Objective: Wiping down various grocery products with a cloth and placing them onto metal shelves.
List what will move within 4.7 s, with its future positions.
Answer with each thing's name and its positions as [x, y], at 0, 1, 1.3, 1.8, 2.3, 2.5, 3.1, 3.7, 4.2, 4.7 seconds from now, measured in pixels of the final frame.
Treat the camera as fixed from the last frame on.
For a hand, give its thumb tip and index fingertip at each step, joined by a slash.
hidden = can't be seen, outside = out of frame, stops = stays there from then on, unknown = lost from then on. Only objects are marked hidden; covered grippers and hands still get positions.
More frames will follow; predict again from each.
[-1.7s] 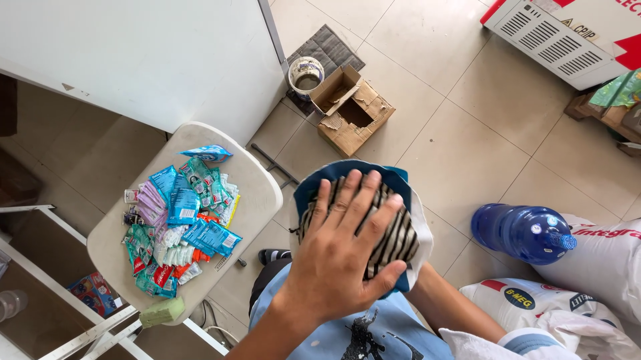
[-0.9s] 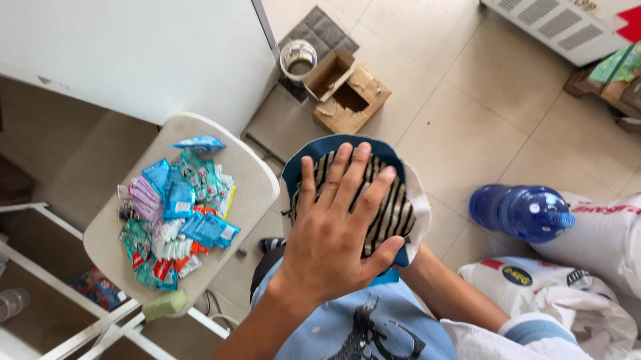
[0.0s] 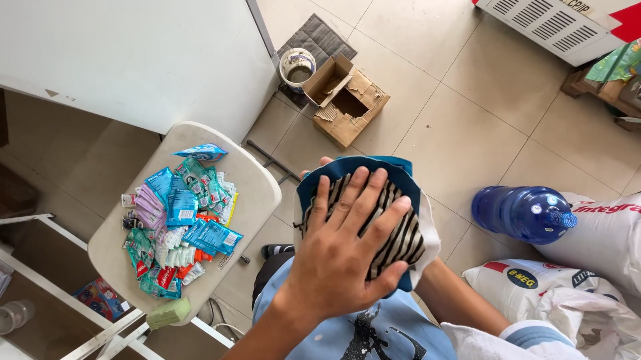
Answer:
striped round cloth with blue and white edges: [365, 222] [347, 169] [353, 205] [358, 217] [357, 219] [368, 229] [367, 234] [362, 223] [369, 208] [351, 197]
blue Joy dishwashing liquid pouch: [381, 205] [345, 255] [361, 257] [362, 262] [366, 265] [369, 255] [379, 226] [377, 240] [351, 270] [353, 255]
left hand: [402, 259]/[396, 194] [364, 171]/[345, 152] [366, 209]/[343, 167] [389, 243]/[378, 183] [390, 250]/[379, 184] [405, 262]/[401, 198] [403, 269]/[405, 207] [400, 259]/[396, 197] [395, 215]/[384, 172] [362, 193]/[346, 157]
right hand: [408, 180]/[358, 164] [380, 211]/[339, 216] [391, 200]/[342, 208] [389, 203]/[361, 185] [389, 203]/[365, 186] [393, 202]/[364, 182] [398, 202]/[368, 186] [399, 197]/[367, 180] [373, 219]/[345, 210] [383, 205]/[346, 202]

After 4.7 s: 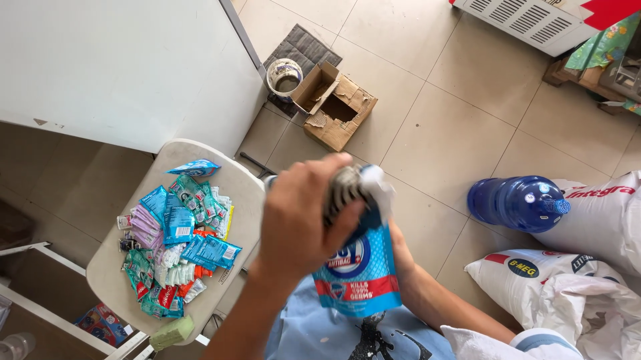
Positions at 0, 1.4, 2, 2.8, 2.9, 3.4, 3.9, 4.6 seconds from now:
striped round cloth with blue and white edges: [348, 198] [358, 209] [351, 181] [363, 218] [364, 212] [344, 194] [380, 236] [398, 308]
blue Joy dishwashing liquid pouch: [354, 257] [353, 262] [350, 250] [365, 260] [362, 264] [359, 247] [367, 232] [384, 249]
left hand: [358, 193]/[340, 159] [379, 216]/[363, 165] [369, 179]/[350, 162] [392, 231]/[372, 171] [389, 219]/[367, 169] [359, 188]/[340, 172] [397, 239]/[380, 189] outside/[447, 308]
right hand: [379, 205]/[343, 205] [374, 200]/[354, 184] [372, 202]/[340, 204] [393, 203]/[368, 189] [393, 210]/[361, 199] [386, 217]/[354, 213] [391, 207]/[364, 195] [408, 274]/[389, 234]

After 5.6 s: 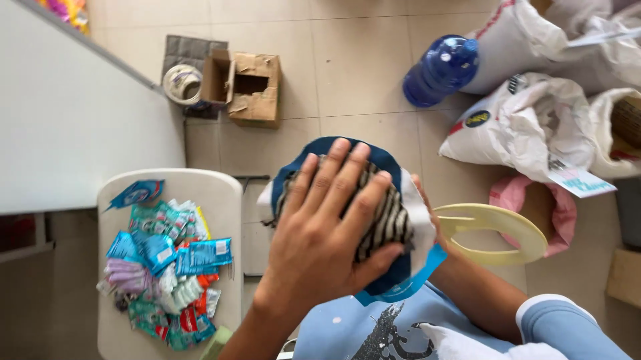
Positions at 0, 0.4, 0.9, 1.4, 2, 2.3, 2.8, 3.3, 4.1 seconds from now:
striped round cloth with blue and white edges: [355, 212] [358, 177] [358, 115] [374, 102] [382, 104] [369, 96] [375, 98] [327, 98] [377, 117]
blue Joy dishwashing liquid pouch: [381, 244] [388, 219] [392, 162] [400, 146] [404, 141] [405, 140] [400, 164] [382, 163] [385, 129]
left hand: [403, 242]/[382, 175] [407, 191]/[369, 130] [406, 123]/[368, 78] [418, 101]/[378, 63] [420, 98]/[381, 65] [414, 95]/[380, 65] [397, 92]/[364, 69] [335, 92]/[314, 80] [425, 113]/[386, 83]
right hand: [407, 204]/[371, 187] [399, 151]/[355, 156] [403, 87]/[352, 112] [401, 74]/[356, 105] [400, 67]/[354, 102] [403, 58]/[351, 94] [402, 85]/[358, 130] [401, 87]/[358, 143] [393, 65]/[349, 111]

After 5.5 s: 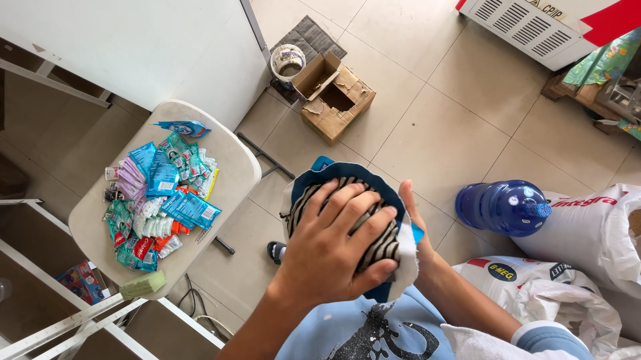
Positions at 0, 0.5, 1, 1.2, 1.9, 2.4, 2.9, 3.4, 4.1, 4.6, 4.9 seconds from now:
striped round cloth with blue and white edges: [355, 227] [352, 219] [355, 217] [367, 231] [370, 236] [362, 237] [345, 219] [322, 224] [329, 226] [324, 224] [318, 218]
blue Joy dishwashing liquid pouch: [365, 226] [365, 225] [367, 221] [360, 213] [371, 204] [386, 196] [394, 220] [393, 221] [398, 221] [398, 222] [388, 220]
left hand: [400, 262]/[393, 210] [403, 257]/[393, 204] [403, 261]/[403, 208] [414, 267]/[411, 216] [416, 278]/[415, 226] [402, 275]/[400, 224] [356, 229]/[345, 187] [335, 210]/[325, 193] [352, 216]/[334, 191] [348, 212]/[331, 195] [328, 201]/[322, 191]
right hand: [413, 181]/[354, 192] [413, 181]/[361, 185] [417, 178]/[368, 182] [420, 174]/[366, 183] [430, 175]/[371, 186] [429, 182]/[383, 184] [439, 202]/[386, 195] [444, 211]/[390, 195] [448, 212]/[396, 194] [447, 216]/[398, 193] [443, 221]/[393, 198]

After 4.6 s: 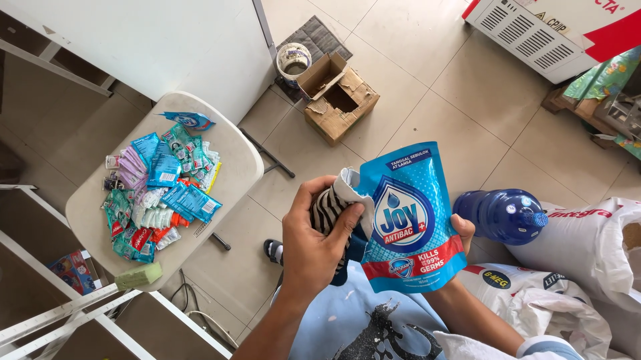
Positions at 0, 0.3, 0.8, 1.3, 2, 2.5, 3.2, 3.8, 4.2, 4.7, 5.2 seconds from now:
striped round cloth with blue and white edges: [335, 214] [328, 209] [289, 198] [342, 224] [343, 213] [361, 225] [357, 223] [339, 216] [351, 221] [340, 228] [355, 253]
blue Joy dishwashing liquid pouch: [404, 219] [394, 216] [394, 208] [402, 204] [394, 220] [394, 223] [398, 209] [389, 208] [392, 209] [389, 218] [394, 231]
left hand: [359, 203]/[342, 185] [339, 191]/[333, 181] [291, 176]/[281, 168] [357, 202]/[351, 192] [360, 203]/[355, 206] [373, 226]/[367, 215] [366, 230]/[370, 210] [354, 226]/[357, 208] [360, 228]/[366, 210] [352, 228]/[346, 214] [360, 244]/[354, 233]
right hand: [454, 214]/[404, 190] [450, 218]/[400, 195] [440, 221]/[400, 200] [434, 224]/[398, 200] [452, 213]/[424, 175] [398, 221]/[398, 204] [404, 214]/[409, 205] [405, 210]/[409, 203] [395, 216]/[402, 206] [401, 213]/[406, 204] [395, 228]/[405, 206]

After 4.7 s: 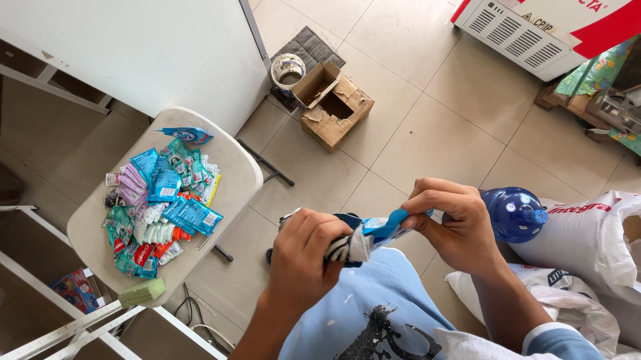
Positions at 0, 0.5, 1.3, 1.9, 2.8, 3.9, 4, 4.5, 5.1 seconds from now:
striped round cloth with blue and white edges: [338, 242] [354, 266] [341, 266] [334, 248] [344, 279] [389, 190] [396, 186] [385, 179] [408, 190]
blue Joy dishwashing liquid pouch: [386, 229] [392, 242] [394, 219] [390, 217] [422, 166] [385, 119] [390, 115] [384, 106] [368, 144]
left hand: [349, 241]/[343, 228] [359, 256]/[351, 246] [354, 237]/[347, 231] [349, 224]/[347, 226] [343, 260]/[334, 244] [282, 236]/[273, 218] [281, 269]/[273, 267] [298, 313]/[289, 314] [440, 213]/[404, 154]
right hand: [398, 223]/[402, 214] [392, 239]/[401, 216] [418, 238]/[390, 212] [415, 235]/[387, 212] [466, 164]/[415, 152] [407, 175]/[376, 168] [406, 173]/[374, 167] [415, 165]/[377, 161] [426, 171]/[384, 171]

